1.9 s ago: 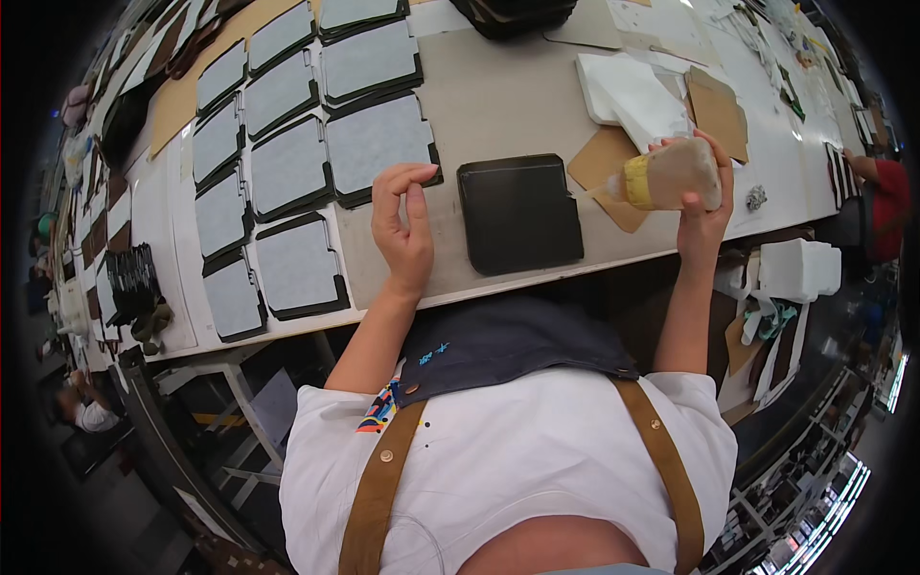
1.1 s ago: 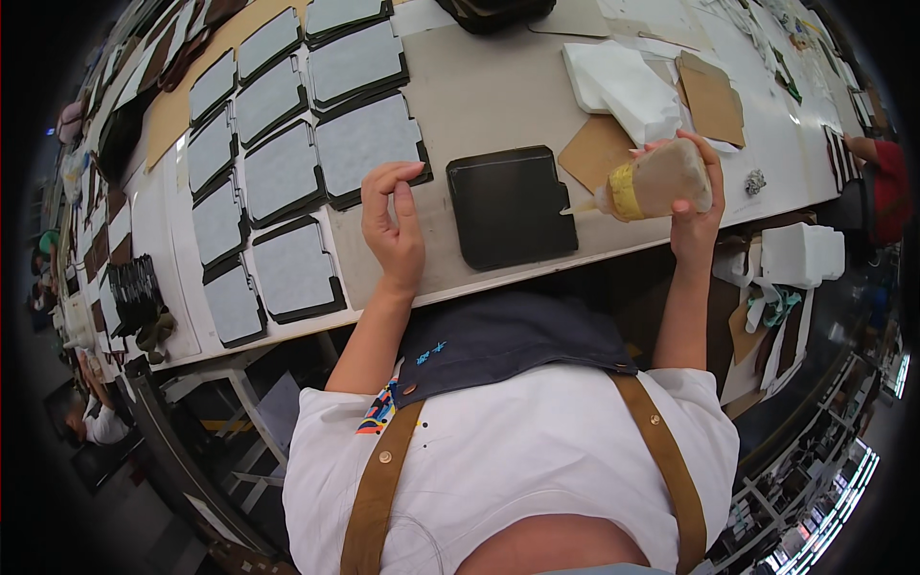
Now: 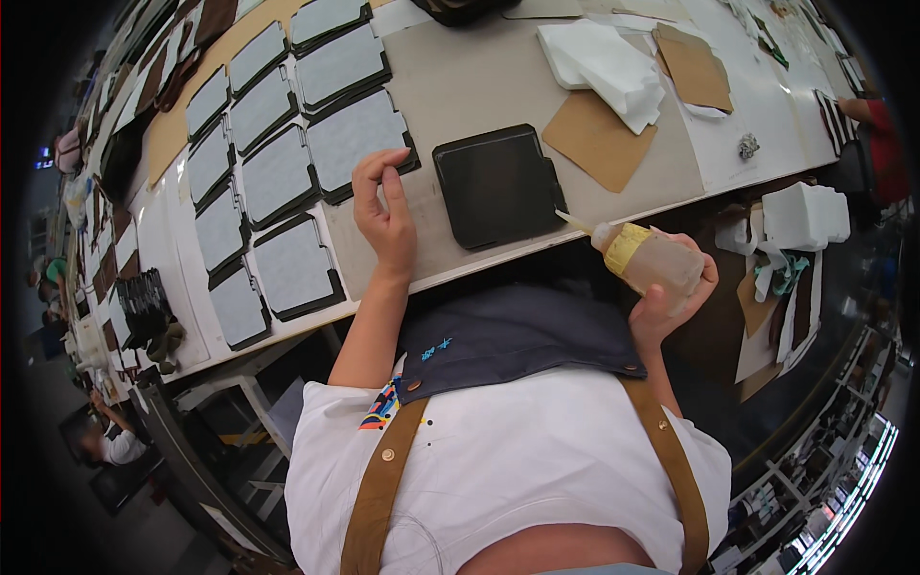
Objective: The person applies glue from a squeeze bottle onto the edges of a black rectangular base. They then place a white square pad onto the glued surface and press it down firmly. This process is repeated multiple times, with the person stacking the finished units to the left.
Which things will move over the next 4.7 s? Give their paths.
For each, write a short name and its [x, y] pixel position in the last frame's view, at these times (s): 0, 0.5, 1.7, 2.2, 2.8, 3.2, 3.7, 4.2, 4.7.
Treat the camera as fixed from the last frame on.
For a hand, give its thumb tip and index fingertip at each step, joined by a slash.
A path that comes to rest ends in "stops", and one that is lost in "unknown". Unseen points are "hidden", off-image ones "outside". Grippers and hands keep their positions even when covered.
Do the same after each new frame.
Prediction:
glue squeeze bottle with yellow band: [647, 259] [619, 273] [665, 176] stops
thin white square pad: [615, 70] [615, 70] [615, 70] [597, 56] [613, 53] [703, 50] [503, 71] [513, 95] [500, 162]
left hand: [391, 169]/[402, 157] [390, 168]/[401, 155] [387, 171]/[402, 157] [391, 171]/[401, 160] [605, 110]/[610, 86] [636, 95]/[625, 73] [495, 68]/[514, 69] [463, 96]/[490, 94] [442, 126]/[468, 121]
right hand: [653, 287]/[699, 248] [608, 305]/[672, 265] [691, 189]/[704, 185] [604, 83]/[629, 59] [638, 58]/[638, 65] [722, 44]/[721, 54] [563, 138]/[557, 119] [572, 101]/[562, 86] [545, 138]/[539, 135]

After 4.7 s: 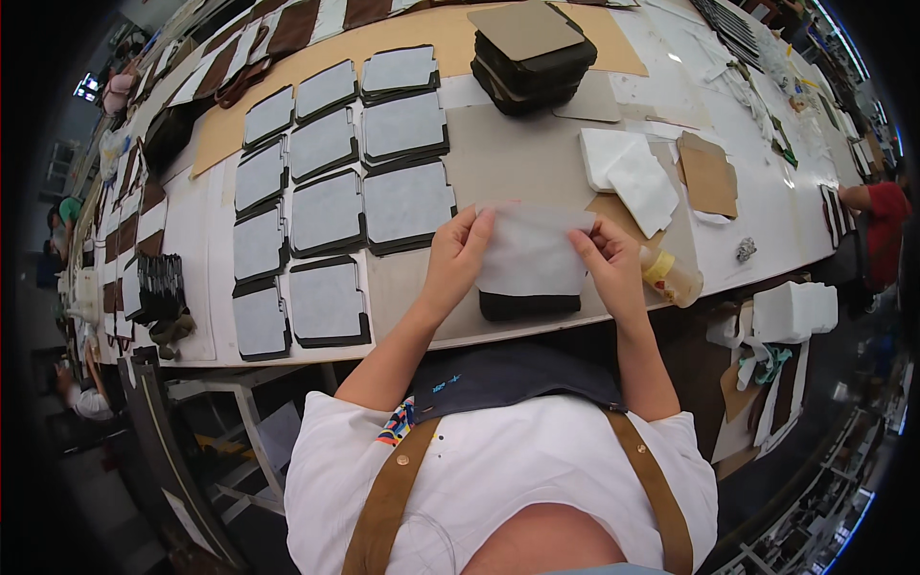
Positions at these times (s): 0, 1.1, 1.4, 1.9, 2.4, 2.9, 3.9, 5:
thin white square pad: [532, 250] [529, 268] stops
left hand: [491, 212]/[512, 209] [498, 285]/[492, 254] [498, 284]/[491, 254] [497, 282]/[489, 251] [498, 284]/[490, 250] [497, 288]/[488, 251] [492, 280]/[483, 252] [496, 322]/[497, 266]
right hand: [572, 235]/[568, 231] [557, 256]/[562, 256] [558, 256]/[564, 256] [557, 256]/[566, 257] [558, 255]/[567, 240] [563, 259]/[563, 243] [561, 269]/[564, 245] [548, 330]/[579, 256]

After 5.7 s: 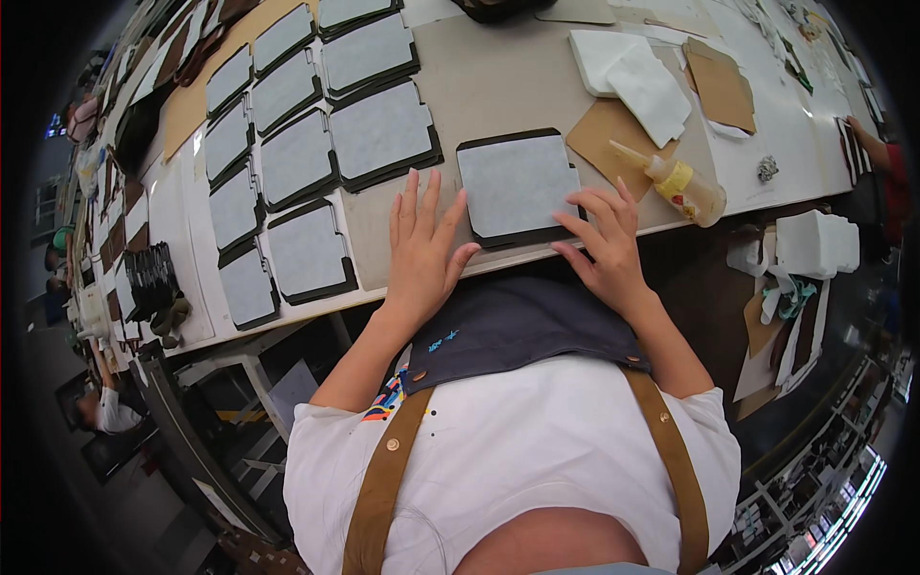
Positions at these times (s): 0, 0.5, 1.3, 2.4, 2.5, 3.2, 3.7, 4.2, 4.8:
glue squeeze bottle with yellow band: [687, 191] [687, 191] [680, 183] [701, 166] [702, 165] [700, 168] [703, 175] [655, 181] [649, 179]
black rectangular base: [519, 187] [520, 187] [389, 133] [381, 129] stops
thin white square pad: [519, 185] [518, 185] [388, 129] [379, 125] stops
left hand: [474, 245]/[466, 191] [449, 226]/[453, 213] [343, 135]/[338, 136] [540, 213]/[535, 151] [550, 222]/[549, 156] [530, 118]/[512, 68] [489, 74]/[489, 49] [410, 129]/[412, 117] [416, 144]/[421, 134]
right hand: [559, 248]/[562, 216] [548, 234]/[555, 228] [664, 184]/[669, 172] [743, 191]/[725, 158] [745, 190]/[726, 158] [742, 190]/[724, 157] [739, 197]/[732, 173] [663, 187]/[700, 173] [657, 190]/[694, 168]

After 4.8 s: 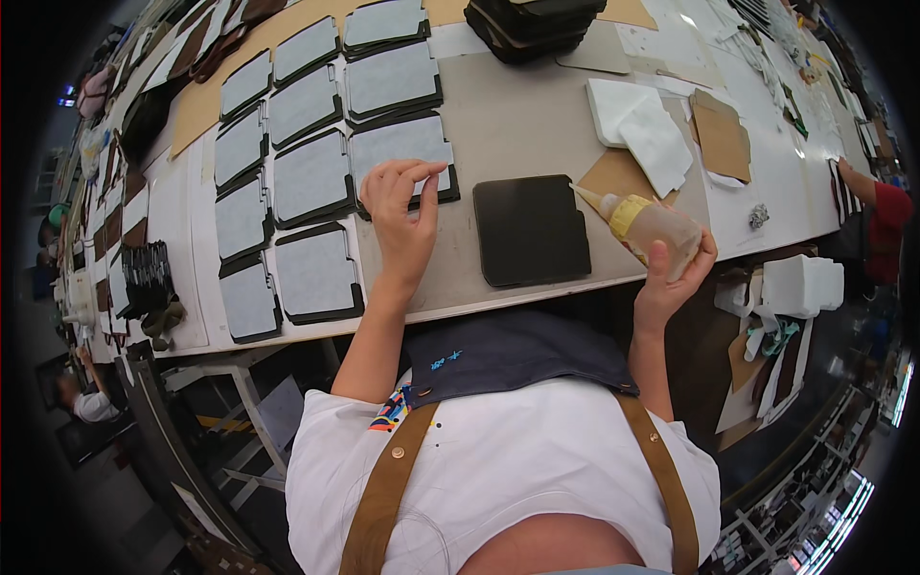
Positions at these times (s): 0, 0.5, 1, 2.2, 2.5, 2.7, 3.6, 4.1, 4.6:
glue squeeze bottle with yellow band: [650, 229] [643, 233] [593, 234] [568, 173] [569, 195] [570, 217] [662, 163] [662, 177] [667, 191]
right hand: [658, 241]/[693, 221] [643, 244]/[687, 224] [582, 249]/[639, 215] [585, 177]/[594, 121] [586, 200]/[585, 140] [592, 224]/[582, 158] [693, 165]/[685, 129] [687, 180]/[681, 136] [689, 201]/[688, 144]

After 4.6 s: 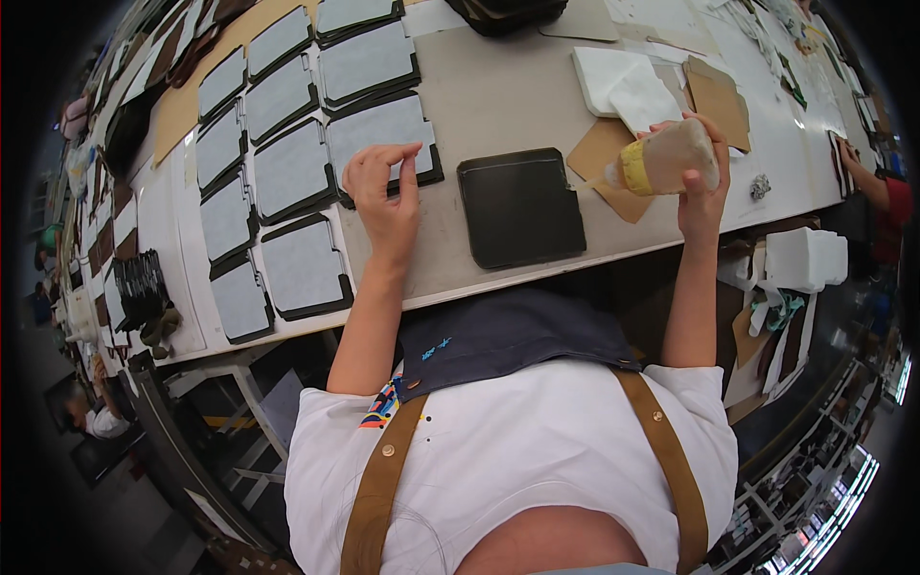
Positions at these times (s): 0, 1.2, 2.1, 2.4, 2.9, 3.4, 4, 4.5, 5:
glue squeeze bottle with yellow band: [663, 161] [665, 204] [653, 294] [627, 301] [562, 297] [683, 208] stops
left hand: [410, 160]/[417, 150] [410, 158]/[414, 150] [400, 154]/[407, 145] [402, 154]/[410, 146] [405, 157]/[412, 148] [403, 158]/[411, 149] [404, 159]/[411, 152] [409, 160]/[415, 154] [509, 139]/[520, 132]
right hand: [687, 172]/[683, 112] [696, 218]/[679, 152] [647, 318]/[698, 285] [612, 330]/[673, 291] [570, 332]/[620, 267] [711, 226]/[723, 218] [665, 125]/[678, 115] [677, 105]/[684, 105] [632, 118]/[643, 111]

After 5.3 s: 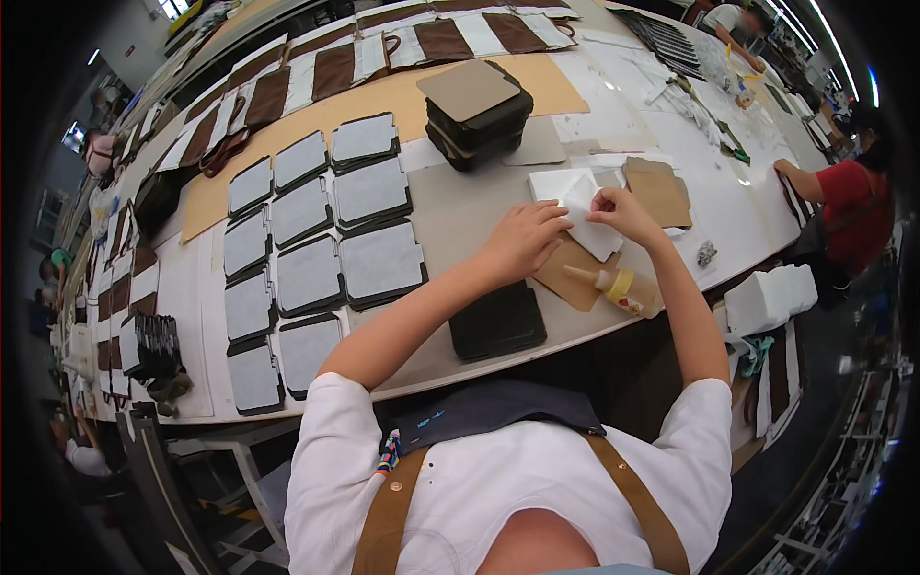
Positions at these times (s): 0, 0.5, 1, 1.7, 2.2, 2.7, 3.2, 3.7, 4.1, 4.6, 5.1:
thin white square pad: [585, 206] [659, 146] [553, 201] [511, 252] [506, 308] [491, 303] stops
left hand: [556, 242]/[566, 227] [581, 213]/[582, 199] [536, 204]/[533, 201] [475, 231]/[476, 223] [475, 327]/[474, 287] [466, 325]/[462, 296] [469, 325]/[460, 299] stops
right hand: [589, 219]/[596, 214] [658, 168]/[667, 169] [557, 238]/[577, 197] [560, 246]/[556, 240] [549, 292]/[544, 291] [530, 284]/[531, 283] [530, 287]/[534, 285] [529, 291]/[530, 276] [525, 297]/[525, 285] [524, 299]/[524, 285] [520, 305]/[524, 285]

